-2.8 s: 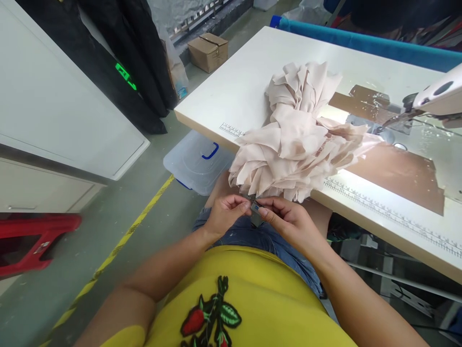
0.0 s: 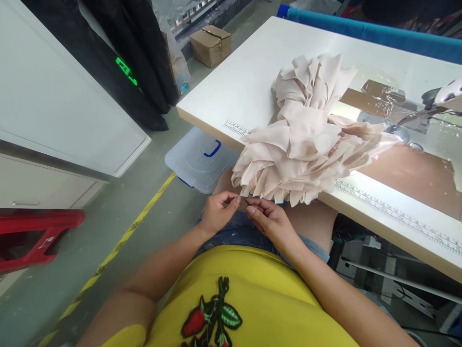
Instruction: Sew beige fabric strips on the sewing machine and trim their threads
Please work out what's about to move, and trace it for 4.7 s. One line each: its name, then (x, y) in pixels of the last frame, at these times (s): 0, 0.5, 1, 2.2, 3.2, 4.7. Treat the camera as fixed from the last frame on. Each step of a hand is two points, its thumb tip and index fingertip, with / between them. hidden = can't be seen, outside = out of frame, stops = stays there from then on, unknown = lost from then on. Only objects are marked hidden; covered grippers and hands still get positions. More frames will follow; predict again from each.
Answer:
black thread snips: (248, 200) (247, 203) (251, 199) (262, 215) (269, 207) (321, 222)
left hand: (241, 200)/(241, 201) (240, 203)/(242, 206) (242, 199)/(242, 195) (250, 206)/(247, 213) (264, 205)/(261, 207) (306, 216)/(293, 205)
right hand: (249, 207)/(244, 202) (247, 207)/(242, 202) (252, 207)/(249, 204) (270, 219)/(264, 215) (273, 210)/(263, 206) (329, 229)/(310, 218)

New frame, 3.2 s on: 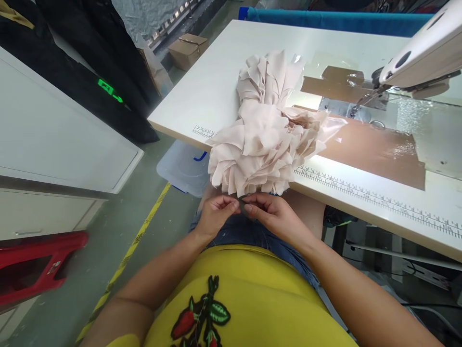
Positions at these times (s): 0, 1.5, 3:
black thread snips: (244, 203) (295, 211) outside
left hand: (240, 202)/(239, 204) (279, 207)/(271, 198) (261, 105)/(244, 116)
right hand: (245, 206)/(239, 204) (300, 216)/(287, 209) outside

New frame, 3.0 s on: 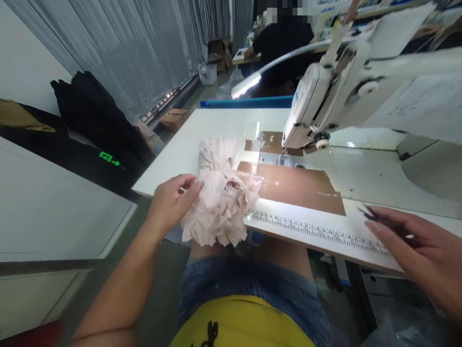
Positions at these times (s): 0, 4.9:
right hand: (374, 226)/(372, 213) (334, 210)/(331, 201)

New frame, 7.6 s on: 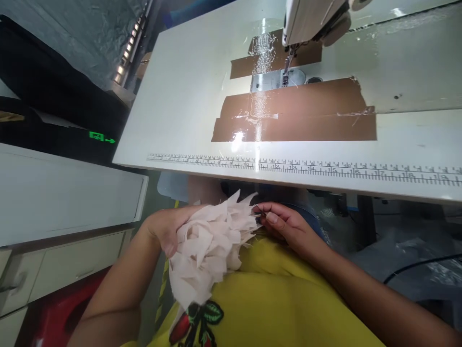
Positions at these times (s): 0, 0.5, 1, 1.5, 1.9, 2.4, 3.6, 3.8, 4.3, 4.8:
bundle of beige fabric strips: (209, 246) (224, 231) (220, 230) (218, 227) (216, 226) (214, 225) (212, 223) (210, 219) (205, 218) (198, 218)
black thread snips: (263, 215) (290, 216) (269, 214) (271, 211) (258, 206) (253, 203) (249, 209) (253, 211) (238, 202) (245, 207)
left hand: (171, 258)/(231, 220) (246, 217)/(246, 209) (234, 211)/(237, 200) (229, 206)/(235, 197) (221, 202)/(227, 196) (220, 200)/(226, 193) (218, 190)/(223, 186) (212, 184)/(217, 183) (188, 195)/(190, 186) (197, 220)/(166, 193)
right hand: (265, 214)/(254, 212) (290, 218)/(280, 211) (271, 219)/(262, 212) (270, 213)/(262, 206) (256, 211)/(250, 200) (259, 205)/(251, 199) (251, 212)/(245, 209) (248, 217)/(245, 211) (224, 216)/(225, 208) (231, 214)/(233, 218)

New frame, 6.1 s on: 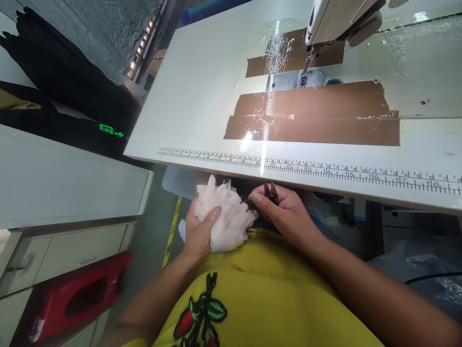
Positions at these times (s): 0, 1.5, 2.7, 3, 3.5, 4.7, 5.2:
bundle of beige fabric strips: (220, 216) (222, 217) (228, 220) (224, 219) (225, 218) (230, 217) (229, 218)
black thread snips: (271, 194) (255, 205) (250, 207) (260, 201) (257, 210) (265, 212) (249, 207)
left hand: (219, 207)/(207, 190) (218, 209)/(213, 193) (227, 216)/(218, 199) (220, 212)/(218, 199) (218, 207)/(216, 194) (228, 205)/(227, 196) (231, 206)/(234, 198)
right hand: (253, 194)/(255, 202) (255, 211)/(250, 203) (251, 210)/(247, 208) (258, 205)/(254, 199) (247, 216)/(244, 215) (251, 211)/(253, 218) (240, 210)/(234, 207)

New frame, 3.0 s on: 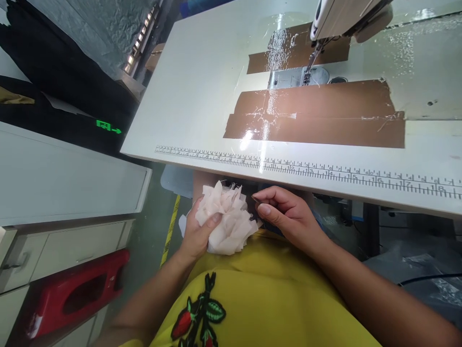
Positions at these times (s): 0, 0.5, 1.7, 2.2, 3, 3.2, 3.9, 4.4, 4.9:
black thread snips: (260, 202) (256, 212) (264, 213) (248, 209) (267, 213) (271, 212) (261, 213) (260, 211) (261, 208)
left hand: (219, 213)/(217, 199) (216, 208)/(215, 194) (226, 206)/(226, 197) (230, 207)/(233, 199) (224, 205)/(229, 196) stops
right hand: (258, 207)/(253, 200) (246, 218)/(243, 216) (250, 213)/(253, 220) (239, 212)/(233, 208) (252, 211)/(255, 220) (258, 208)/(260, 217) (260, 218)/(255, 214) (259, 216)/(254, 214) (262, 211)/(257, 214)

